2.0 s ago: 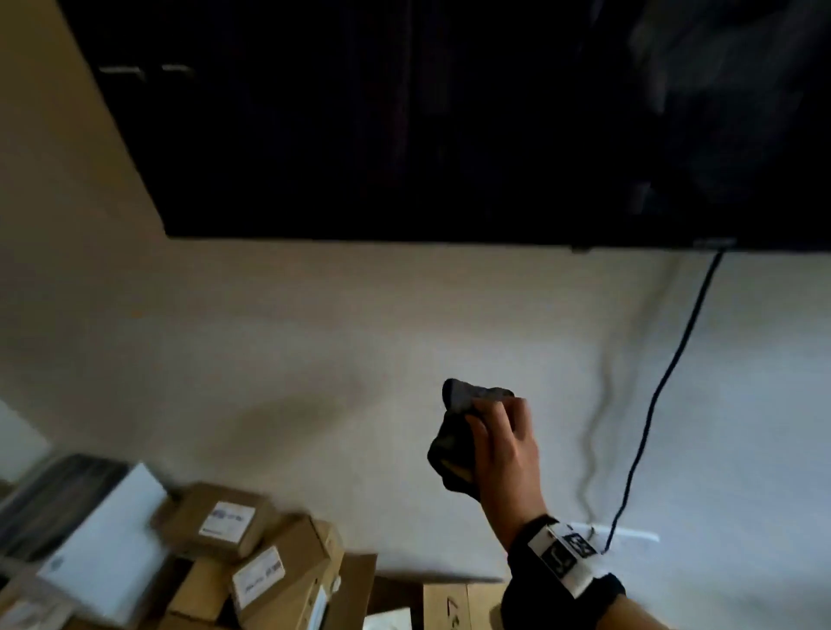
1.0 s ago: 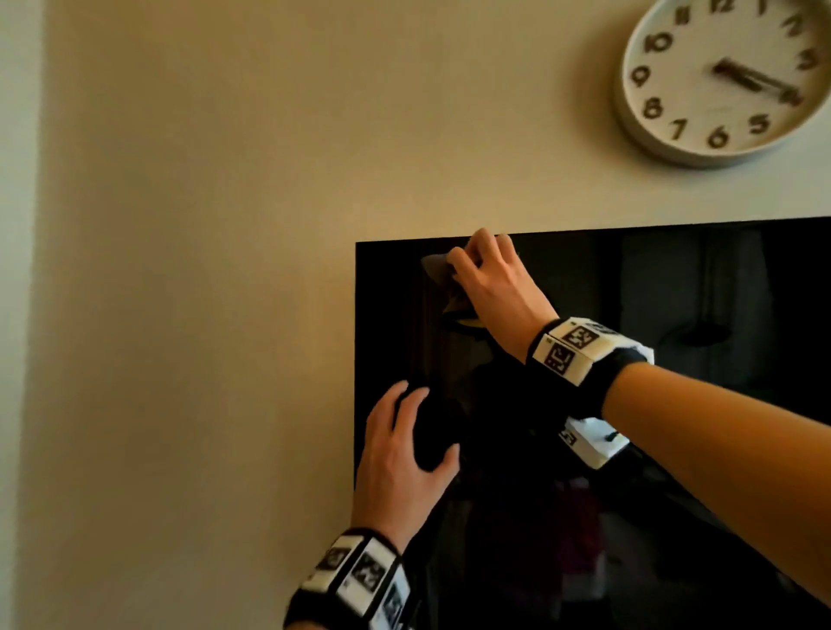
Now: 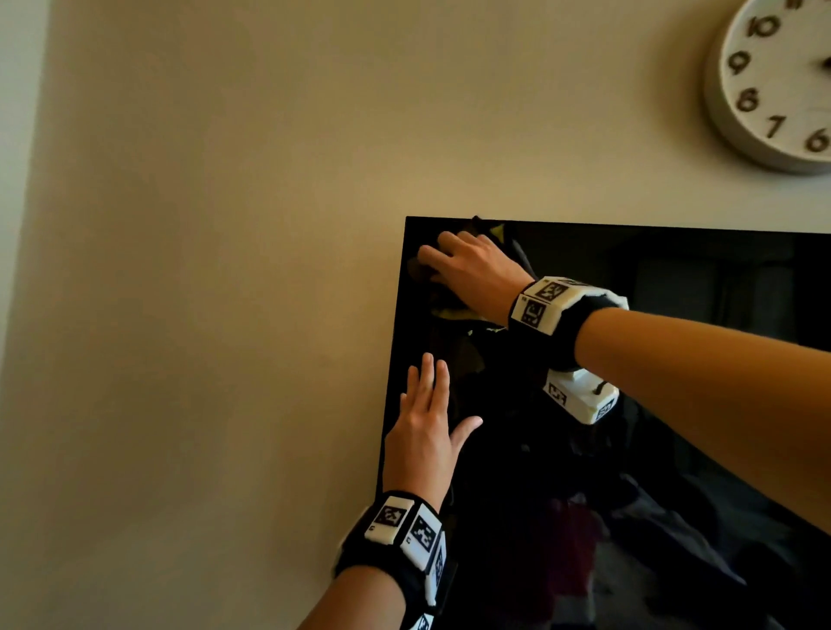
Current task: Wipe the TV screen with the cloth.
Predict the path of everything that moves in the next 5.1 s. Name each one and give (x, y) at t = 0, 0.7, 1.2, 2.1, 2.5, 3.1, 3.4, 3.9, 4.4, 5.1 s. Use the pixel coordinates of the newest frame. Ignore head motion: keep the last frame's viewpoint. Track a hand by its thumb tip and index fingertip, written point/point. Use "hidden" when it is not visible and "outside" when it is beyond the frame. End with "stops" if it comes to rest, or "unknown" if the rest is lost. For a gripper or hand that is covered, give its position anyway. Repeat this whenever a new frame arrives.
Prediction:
gray and yellow cloth: (467, 269) (496, 276) (558, 280) (656, 299) (725, 274) (797, 291) outside outside outside outside
left hand: (482, 423)/(444, 371) (478, 419)/(441, 371) (508, 414)/(455, 358) (577, 410)/(512, 341) (608, 408)/(543, 334) (761, 419)/(667, 328) (751, 414)/(664, 329) (741, 415)/(663, 333) (778, 419)/(672, 333) outside/(807, 350)
right hand: (441, 284)/(435, 245) (468, 273)/(469, 246) (519, 268)/(526, 245) (624, 284)/(628, 259) (673, 265)/(673, 246) (764, 265)/(770, 248) (800, 270)/(810, 255) outside outside outside

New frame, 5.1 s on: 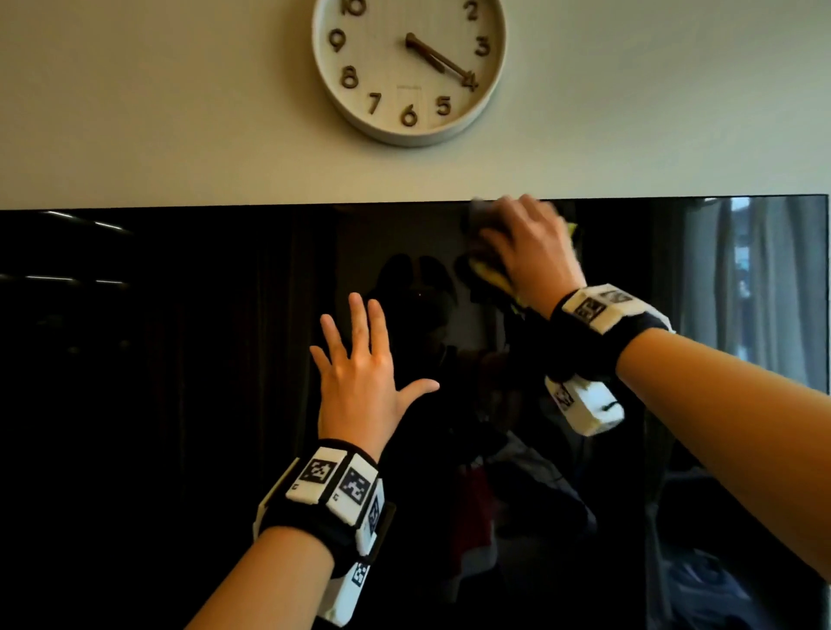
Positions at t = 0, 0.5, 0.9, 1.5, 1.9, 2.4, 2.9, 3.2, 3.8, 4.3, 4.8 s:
gray and yellow cloth: (519, 248) (523, 276) (612, 232) (669, 224) (657, 251) (718, 240) (713, 272) (753, 257) (762, 302) (818, 337) (719, 362)
left hand: (440, 380)/(371, 307) (442, 381)/(369, 310) (437, 385)/(370, 308) (568, 385)/(501, 299) (560, 390)/(497, 306) (561, 393)/(498, 307) (643, 411)/(597, 318) (632, 414)/(589, 323) (628, 417)/(591, 325) (636, 415)/(593, 325) (630, 427)/(592, 330)
right hand: (481, 235)/(490, 224) (497, 259)/(502, 245) (577, 219)/(582, 210) (641, 205)/(643, 200) (632, 229)/(636, 219) (684, 225)/(686, 217) (695, 251)/(694, 241) (748, 233)/(752, 225) (759, 277)/(756, 271) (796, 313)/(794, 307) (707, 339)/(707, 331)

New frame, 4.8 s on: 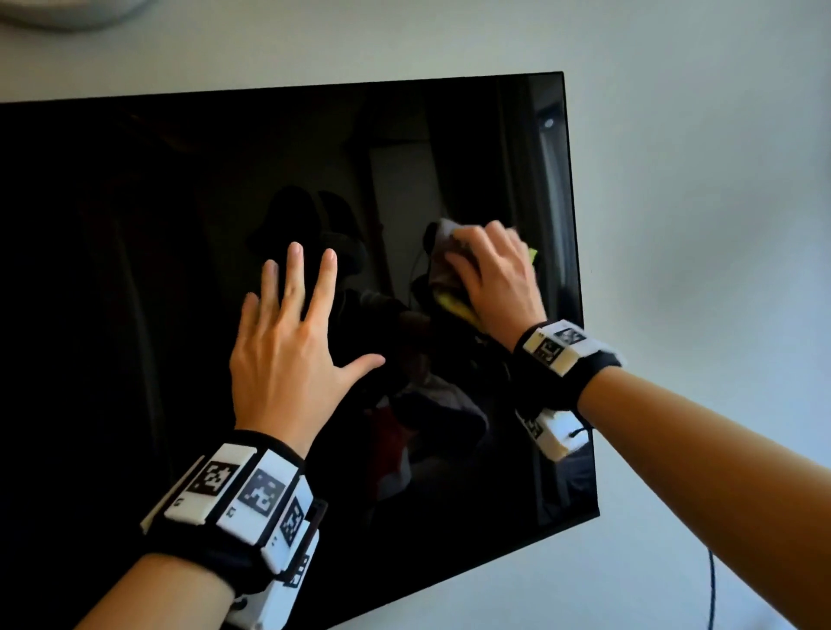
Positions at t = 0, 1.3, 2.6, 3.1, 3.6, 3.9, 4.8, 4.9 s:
gray and yellow cloth: (478, 270) (327, 278) (136, 308) (57, 352) outside outside outside outside
left hand: (385, 357)/(325, 256) (184, 467)/(96, 346) (3, 526)/outside outside outside outside outside outside
right hand: (462, 247)/(466, 239) (294, 254)/(310, 244) (89, 290)/(116, 276) (7, 325)/(42, 306) outside outside outside outside

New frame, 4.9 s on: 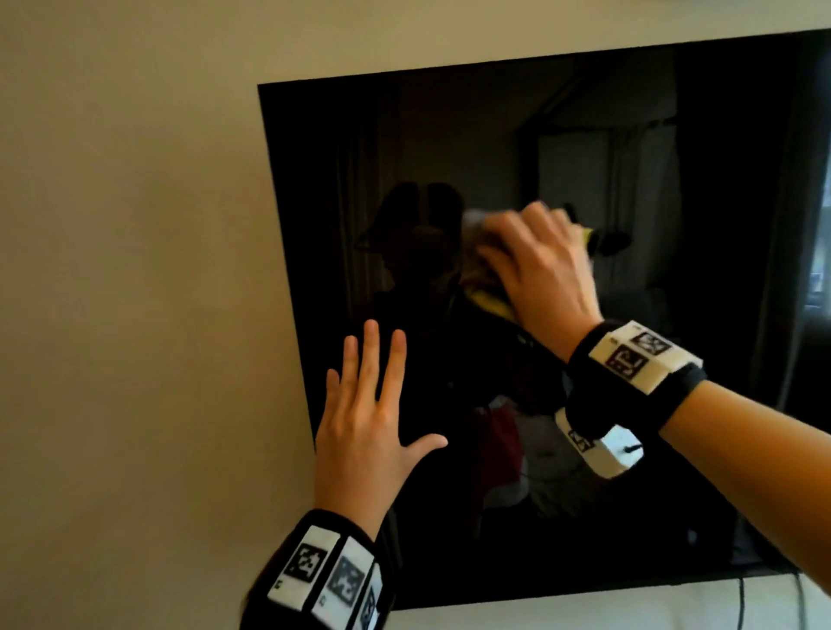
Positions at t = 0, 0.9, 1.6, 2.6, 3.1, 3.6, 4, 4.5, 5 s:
gray and yellow cloth: (519, 262) (411, 275) (362, 348) (472, 377) (545, 411) (622, 393) (658, 406) (718, 410) (827, 402)
left hand: (447, 446)/(394, 342) (423, 483)/(376, 382) (450, 544)/(399, 455) (470, 556)/(414, 472) (499, 527)/(439, 460) (506, 524)/(443, 457) (569, 525)/(491, 443) (617, 519)/(530, 434) (682, 520)/(614, 431)
right hand: (487, 241)/(494, 230) (370, 268)/(377, 252) (315, 338)/(316, 318) (437, 372)/(439, 354) (511, 382)/(515, 369) (587, 368)/(592, 357) (628, 380)/(632, 371) (672, 392)/(678, 382) (792, 376)/(796, 366)

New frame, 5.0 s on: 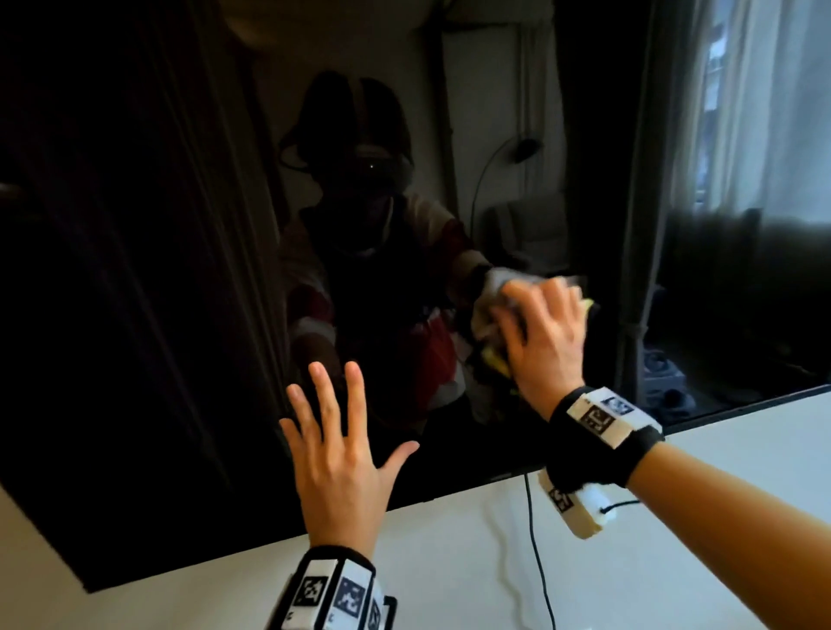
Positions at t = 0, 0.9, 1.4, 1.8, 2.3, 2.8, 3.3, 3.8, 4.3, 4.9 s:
gray and yellow cloth: (526, 322) (616, 289) (641, 331) (706, 298) (774, 280) (797, 292) outside (825, 350) (782, 384) (754, 388)
left hand: (416, 449)/(348, 375) (510, 433)/(442, 359) (535, 413)/(468, 353) (615, 407)/(544, 337) (642, 389)/(586, 320) (710, 373)/(662, 298) (714, 358)/(669, 293) (699, 374)/(684, 311) (679, 400)/(667, 336) (634, 402)/(635, 345)
right hand: (499, 300)/(505, 289) (585, 276)/(592, 263) (610, 327)/(608, 311) (677, 279)/(681, 268) (749, 265)/(755, 256) (771, 274)/(775, 264) (825, 274)/(827, 267) (813, 333)/(817, 327) (773, 365)/(786, 356) (745, 371)/(756, 365)

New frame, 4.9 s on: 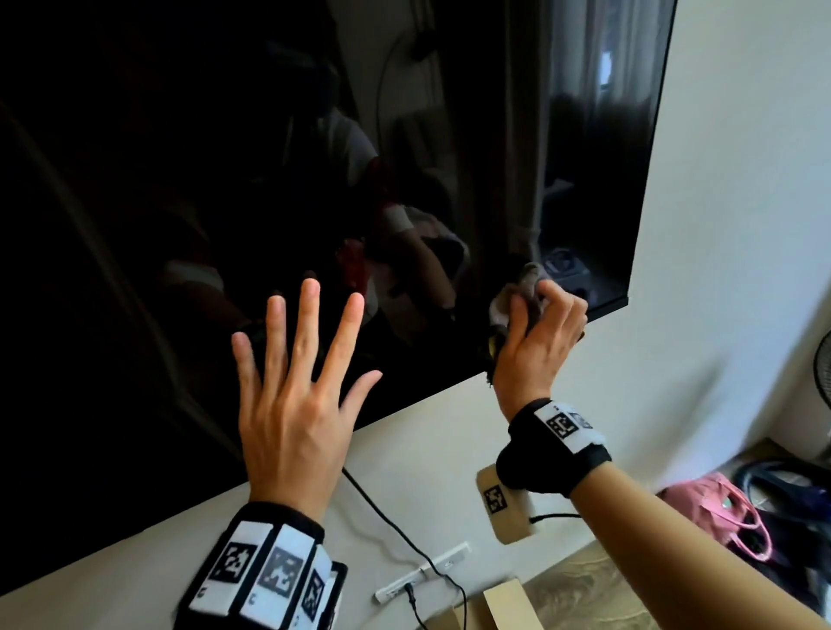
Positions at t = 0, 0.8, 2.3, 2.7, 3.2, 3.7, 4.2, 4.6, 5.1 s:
gray and yellow cloth: (526, 322) (357, 422) (35, 550) outside outside outside outside (1, 591) (208, 498)
left hand: (371, 369)/(345, 299) (248, 430)/(212, 371) outside outside outside outside outside outside outside
right hand: (517, 303)/(529, 293) (345, 398)/(349, 385) (20, 529)/(36, 514) outside outside outside outside outside (184, 513)/(159, 501)

